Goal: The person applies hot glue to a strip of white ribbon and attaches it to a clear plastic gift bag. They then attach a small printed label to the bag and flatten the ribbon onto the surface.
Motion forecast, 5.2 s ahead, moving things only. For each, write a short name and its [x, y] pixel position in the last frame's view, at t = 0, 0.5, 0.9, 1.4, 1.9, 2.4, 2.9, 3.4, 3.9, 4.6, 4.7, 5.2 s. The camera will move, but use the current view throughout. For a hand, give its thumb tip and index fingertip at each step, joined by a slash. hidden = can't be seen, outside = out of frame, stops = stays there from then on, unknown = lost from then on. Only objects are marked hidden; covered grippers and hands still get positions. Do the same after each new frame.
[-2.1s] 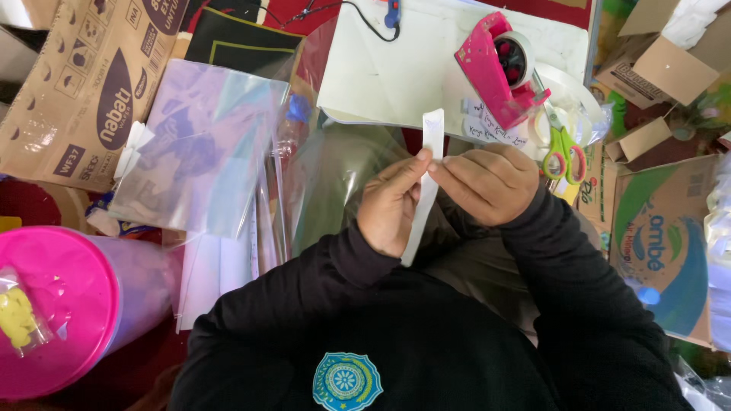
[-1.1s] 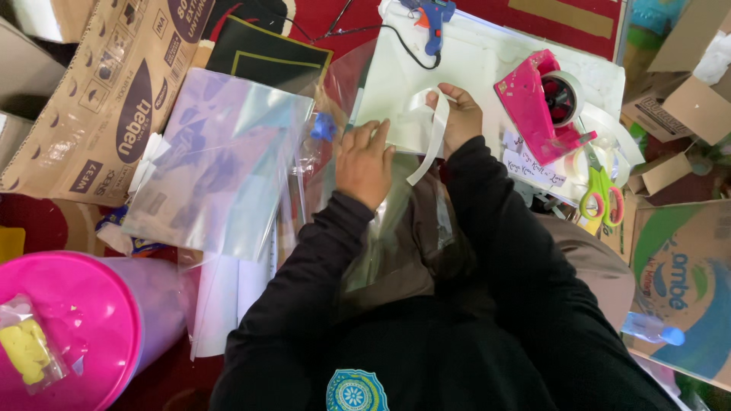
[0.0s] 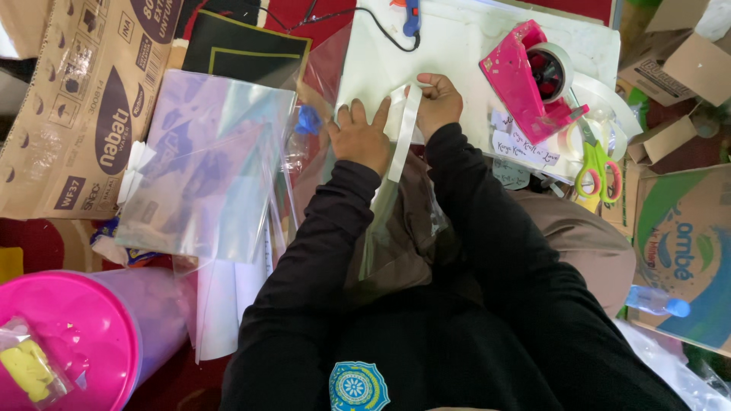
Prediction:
white ribbon strip: [408, 120] [409, 119] [410, 117] [412, 120] [424, 129] [446, 136] [454, 133] stops
clear plastic gift bag: [383, 194] [386, 196] [385, 196] [387, 196] [389, 192] [388, 187] [390, 183] [395, 178] [391, 182] stops
left hand: [379, 131]/[385, 99] [381, 128]/[386, 99] [380, 129]/[386, 100] [380, 129]/[386, 101] [375, 130]/[386, 101] [376, 121]/[386, 102] [377, 121]/[388, 102] [377, 122]/[387, 103] [377, 129]/[380, 92] [388, 135]/[379, 109] [390, 141]/[380, 115] [387, 162]/[376, 138]
right hand: [408, 87]/[416, 80] [410, 90]/[418, 80] [410, 89]/[418, 81] [409, 88]/[419, 81] [428, 99]/[434, 84] [451, 116]/[455, 102] [495, 159]/[499, 144] [525, 192]/[525, 182] [442, 194]/[438, 183] [423, 188]/[430, 189] [422, 187]/[428, 187] [455, 194]/[460, 186]

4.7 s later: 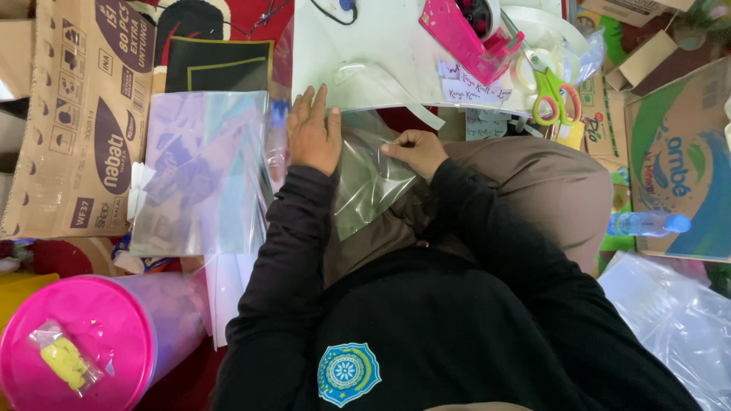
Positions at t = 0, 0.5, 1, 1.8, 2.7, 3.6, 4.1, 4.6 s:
white ribbon strip: [394, 83] [394, 83] [394, 83] [384, 67] [328, 42] [323, 28] [324, 34] [330, 43]
clear plastic gift bag: [360, 160] [355, 155] [357, 149] [360, 156] [351, 116] stops
blue hot glue gun: [347, 5] [347, 5] [347, 5] [347, 5] outside outside outside outside
left hand: [335, 107]/[324, 86] [339, 128]/[327, 110] [350, 138]/[336, 117] [363, 110]/[346, 69] [315, 37]/[311, 44] [297, 23]/[310, 29] [295, 26]/[303, 26] [300, 30]/[308, 31]
right hand: [382, 148]/[391, 149] [404, 144]/[412, 137] [428, 130]/[426, 94] [401, 75]/[397, 60] outside outside [316, 4]/outside [311, 4]/outside

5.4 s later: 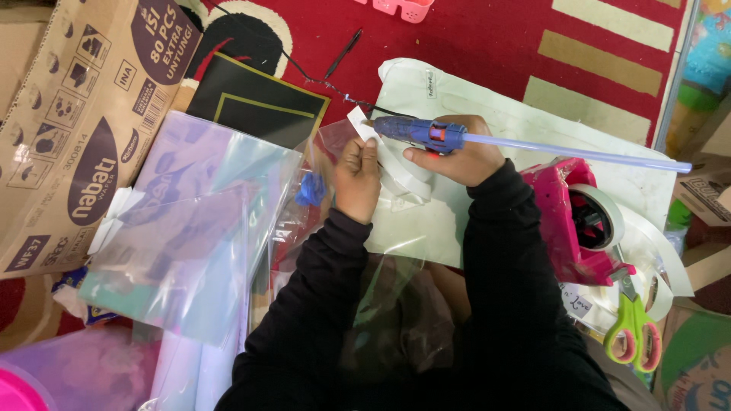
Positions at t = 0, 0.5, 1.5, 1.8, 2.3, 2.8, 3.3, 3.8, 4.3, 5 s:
white ribbon strip: [397, 171] [400, 171] [400, 170] [399, 171] [399, 169] [399, 167] [399, 165] [401, 161] [426, 186] [470, 256]
blue hot glue gun: [423, 132] [428, 128] [434, 124] [422, 139] [422, 138] [423, 136] [457, 80] [435, 80] [440, 127] [440, 127]
left hand: [364, 142]/[375, 146] [366, 143]/[378, 144] [368, 141]/[380, 145] [366, 144]/[377, 152] [365, 142]/[377, 149] [364, 142]/[376, 149] [363, 138]/[375, 142] [368, 138]/[381, 139] [409, 164]/[415, 149] [468, 283]/[479, 279]
right hand: [410, 150]/[430, 151] [412, 144]/[432, 145] [413, 143]/[438, 147] [410, 158]/[434, 156] [412, 156]/[439, 155] [412, 153]/[440, 154] [439, 108]/[449, 105] [427, 102]/[450, 83] [471, 124]/[469, 137] [485, 248]/[479, 233]

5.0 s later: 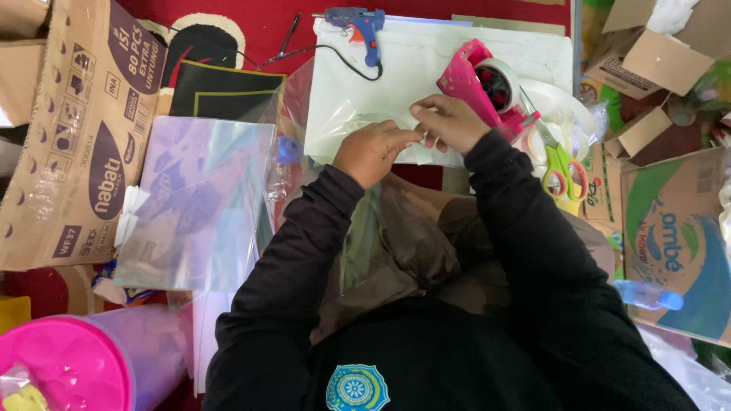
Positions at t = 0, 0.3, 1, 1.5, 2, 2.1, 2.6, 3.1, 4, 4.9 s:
white ribbon strip: [405, 123] [395, 128] [378, 118] [372, 120] [368, 121] [370, 120] [369, 117] stops
clear plastic gift bag: [371, 194] [371, 194] [361, 196] stops
left hand: [408, 142]/[417, 140] [404, 150]/[418, 144] [341, 131]/[345, 125] [334, 155]/[338, 139] [335, 155]/[329, 136] [336, 153]/[328, 137] [337, 148]/[329, 137] [339, 146]/[329, 137] [355, 148]/[330, 139] [353, 147]/[330, 140]
right hand: [411, 109]/[411, 110] [403, 129]/[397, 109] [398, 130]/[393, 111] [389, 129]/[386, 119] [381, 136]/[385, 123] [380, 136]/[386, 125] [373, 135]/[381, 128] [378, 137]/[385, 131] [378, 137]/[383, 133] [354, 167]/[366, 143]

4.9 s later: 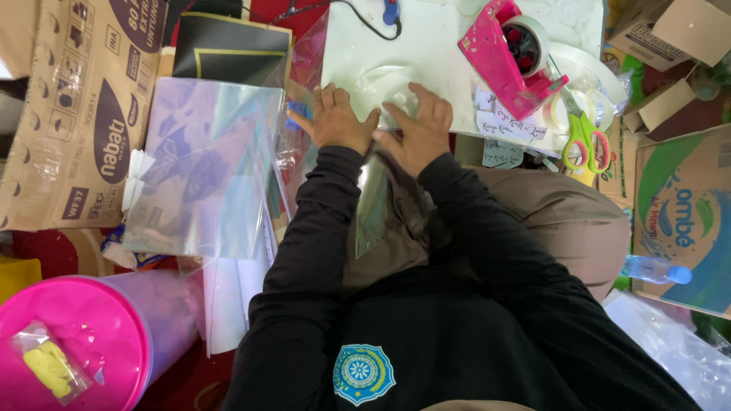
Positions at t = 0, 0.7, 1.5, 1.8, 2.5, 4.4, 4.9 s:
clear plastic gift bag: [372, 169] [371, 172] [374, 175] [374, 170] [374, 162] [267, 116] [315, 146]
left hand: [372, 109]/[348, 101] [365, 129]/[374, 119] [370, 131]/[375, 127] [375, 123]/[376, 113] [370, 136]/[370, 106] outside/[67, 40] [227, 25]/[218, 20]
right hand: [374, 130]/[387, 105] [369, 150]/[385, 115] [376, 149]/[386, 113] [375, 147]/[386, 109] [390, 137]/[410, 91] [457, 258]/[452, 264] [449, 231]/[445, 217]

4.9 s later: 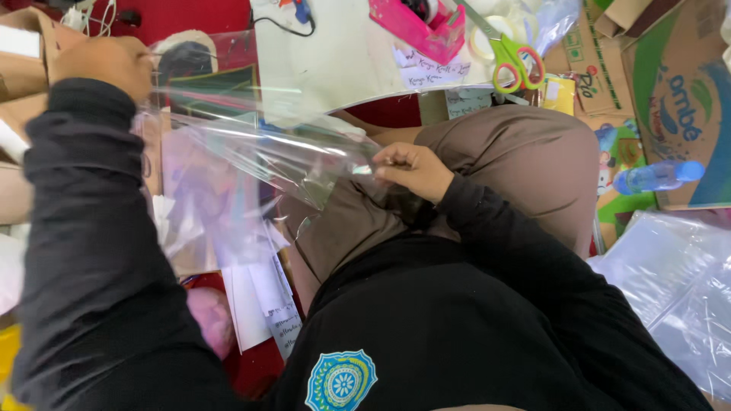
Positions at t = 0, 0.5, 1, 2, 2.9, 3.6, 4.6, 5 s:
white ribbon strip: hidden hidden [388, 79] [373, 76] [370, 91] stops
clear plastic gift bag: [263, 137] [306, 130] [326, 154] [327, 168] [331, 157] stops
blue hot glue gun: [300, 9] [300, 9] [300, 9] [300, 9] [300, 9] [300, 9] [300, 9] outside
white ribbon strip: hidden hidden hidden hidden outside outside [252, 36] [257, 34]
left hand: [146, 56]/[143, 56] [194, 79]/[152, 42] [303, 214]/[269, 185] [315, 237]/[299, 232] [335, 191]/[317, 164] [314, 166]/[306, 137] [223, 16]/[227, 22] [232, 20]/[229, 19]
right hand: [379, 173]/[375, 162] [395, 148]/[397, 118] [399, 148]/[399, 122] [400, 145]/[399, 119] outside outside outside outside

